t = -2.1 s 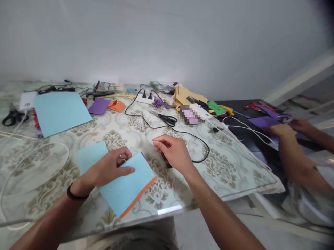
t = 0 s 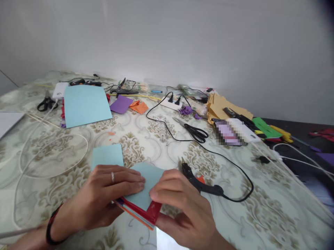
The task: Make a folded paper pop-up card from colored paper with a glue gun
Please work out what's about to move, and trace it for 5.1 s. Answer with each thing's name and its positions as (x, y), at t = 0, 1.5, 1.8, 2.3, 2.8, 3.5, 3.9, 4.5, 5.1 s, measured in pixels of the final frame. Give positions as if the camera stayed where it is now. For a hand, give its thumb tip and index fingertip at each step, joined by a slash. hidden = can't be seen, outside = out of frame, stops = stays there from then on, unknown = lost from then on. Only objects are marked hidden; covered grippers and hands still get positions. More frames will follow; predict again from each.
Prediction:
light blue folded pop-up card with orange trim: (143, 191) (148, 182) (145, 170) (133, 156) (139, 171) (141, 171) (144, 174) (144, 189) (143, 189)
left hand: (132, 194)/(145, 190) (134, 203)/(145, 213) (130, 183)/(140, 186) (116, 146)/(114, 142) (124, 154)/(114, 141) (126, 162)/(121, 152) (136, 177)/(134, 161) (139, 186)/(129, 188) (138, 185)/(130, 184)
right hand: (153, 213)/(151, 199) (150, 203)/(148, 217) (176, 219)/(181, 229) (186, 155)/(183, 171) (171, 154)/(174, 161) (176, 153)/(177, 162) (152, 180)/(153, 167) (146, 184)/(157, 188) (157, 185)/(155, 163)

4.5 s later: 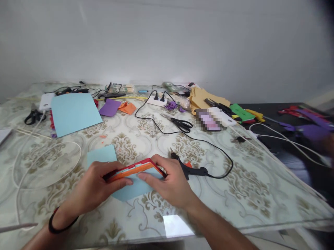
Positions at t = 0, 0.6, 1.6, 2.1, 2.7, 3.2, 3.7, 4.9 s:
light blue folded pop-up card with orange trim: (136, 179) (134, 178) (134, 179) (133, 164) (148, 159) (148, 157) (146, 156) (159, 143)
left hand: (131, 178)/(124, 182) (131, 177)/(124, 178) (130, 179)/(126, 177) (123, 163)/(120, 160) (119, 152)/(123, 157) (128, 164)/(130, 164) (133, 170)/(128, 173) (97, 144)/(99, 160)
right hand: (136, 173)/(146, 176) (144, 172)/(140, 153) (169, 154)/(171, 159) (169, 145)/(170, 148) (151, 155)/(151, 152) (151, 155)/(152, 152) (148, 158)/(150, 155) (162, 145)/(164, 142)

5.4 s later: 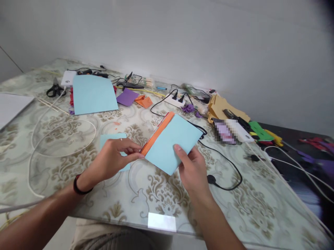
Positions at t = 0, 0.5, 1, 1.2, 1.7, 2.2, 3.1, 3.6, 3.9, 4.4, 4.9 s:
light blue folded pop-up card with orange trim: (171, 143) (166, 145) (166, 146) (163, 148) (163, 148) (162, 149) (163, 148) (163, 149) (160, 151) (160, 151) (162, 149)
left hand: (145, 154)/(143, 152) (138, 152)/(137, 158) (141, 155)/(139, 158) (139, 152)/(136, 159) (143, 156)/(139, 155) (143, 151)/(138, 157) (140, 150)/(141, 152) (139, 152)/(141, 157) (126, 135)/(125, 145) (128, 134)/(125, 146) (132, 141)/(124, 144)
right hand: (176, 144)/(175, 141) (170, 147)/(168, 144) (168, 148)/(167, 145) (167, 149)/(166, 146) (166, 149)/(165, 146) (166, 150)/(165, 146) (167, 148)/(165, 145) (166, 150)/(164, 147) (165, 152)/(163, 147) (166, 151)/(164, 147) (168, 150)/(165, 145)

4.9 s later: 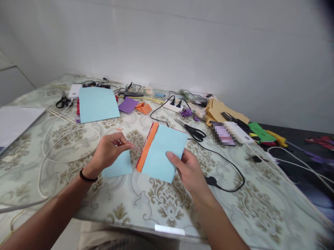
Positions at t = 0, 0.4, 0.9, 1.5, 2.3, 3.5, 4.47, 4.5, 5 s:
left hand: (134, 145)/(127, 148) (128, 124)/(128, 134) (149, 148)/(143, 157) (146, 151)/(146, 157) (147, 152)/(145, 148) (134, 137)/(134, 141) (151, 152)/(149, 164) (151, 152)/(149, 164) (150, 162)/(153, 161)

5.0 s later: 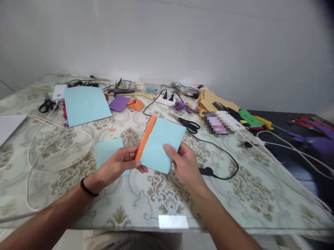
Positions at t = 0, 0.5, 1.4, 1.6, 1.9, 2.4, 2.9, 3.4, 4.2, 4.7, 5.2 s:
light blue folded pop-up card with orange trim: (160, 144) (156, 153) (150, 157) (143, 155) (146, 151) (144, 149) (145, 147) (148, 146) (145, 141) (140, 149) (140, 153)
left hand: (146, 162)/(149, 160) (142, 159)/(144, 149) (142, 158)/(141, 153) (138, 153)/(135, 153) (134, 146)/(139, 145) unknown
right hand: (165, 144)/(163, 142) (155, 158)/(154, 151) (150, 160)/(147, 153) (148, 163)/(146, 152) (152, 160)/(146, 156) (153, 164)/(147, 136) (148, 170)/(147, 135) (159, 152)/(150, 136) (165, 144)/(162, 138) (161, 144)/(165, 129) (146, 144)/(142, 134)

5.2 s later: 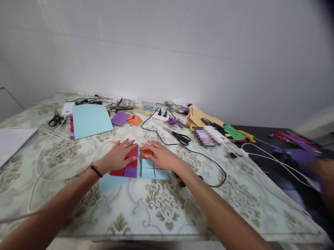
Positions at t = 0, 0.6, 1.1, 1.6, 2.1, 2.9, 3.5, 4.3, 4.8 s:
light blue folded pop-up card with orange trim: (139, 162) (139, 161) (140, 162) (139, 161) (138, 161) (126, 150) (120, 162) (119, 162) (136, 165)
left hand: (135, 156)/(138, 145) (138, 161)/(140, 148) (138, 163)/(139, 148) (138, 162)/(138, 148) (138, 161)/(137, 147) (133, 161)/(140, 156) (105, 177)/(114, 162) (116, 160)/(112, 158) (136, 173)/(133, 157)
right hand: (145, 155)/(141, 145) (142, 158)/(142, 146) (142, 159)/(143, 147) (150, 154)/(149, 142) (143, 146)/(151, 144) (129, 155)/(128, 146) (124, 168)/(124, 152) (126, 160)/(134, 148) (131, 174)/(133, 160)

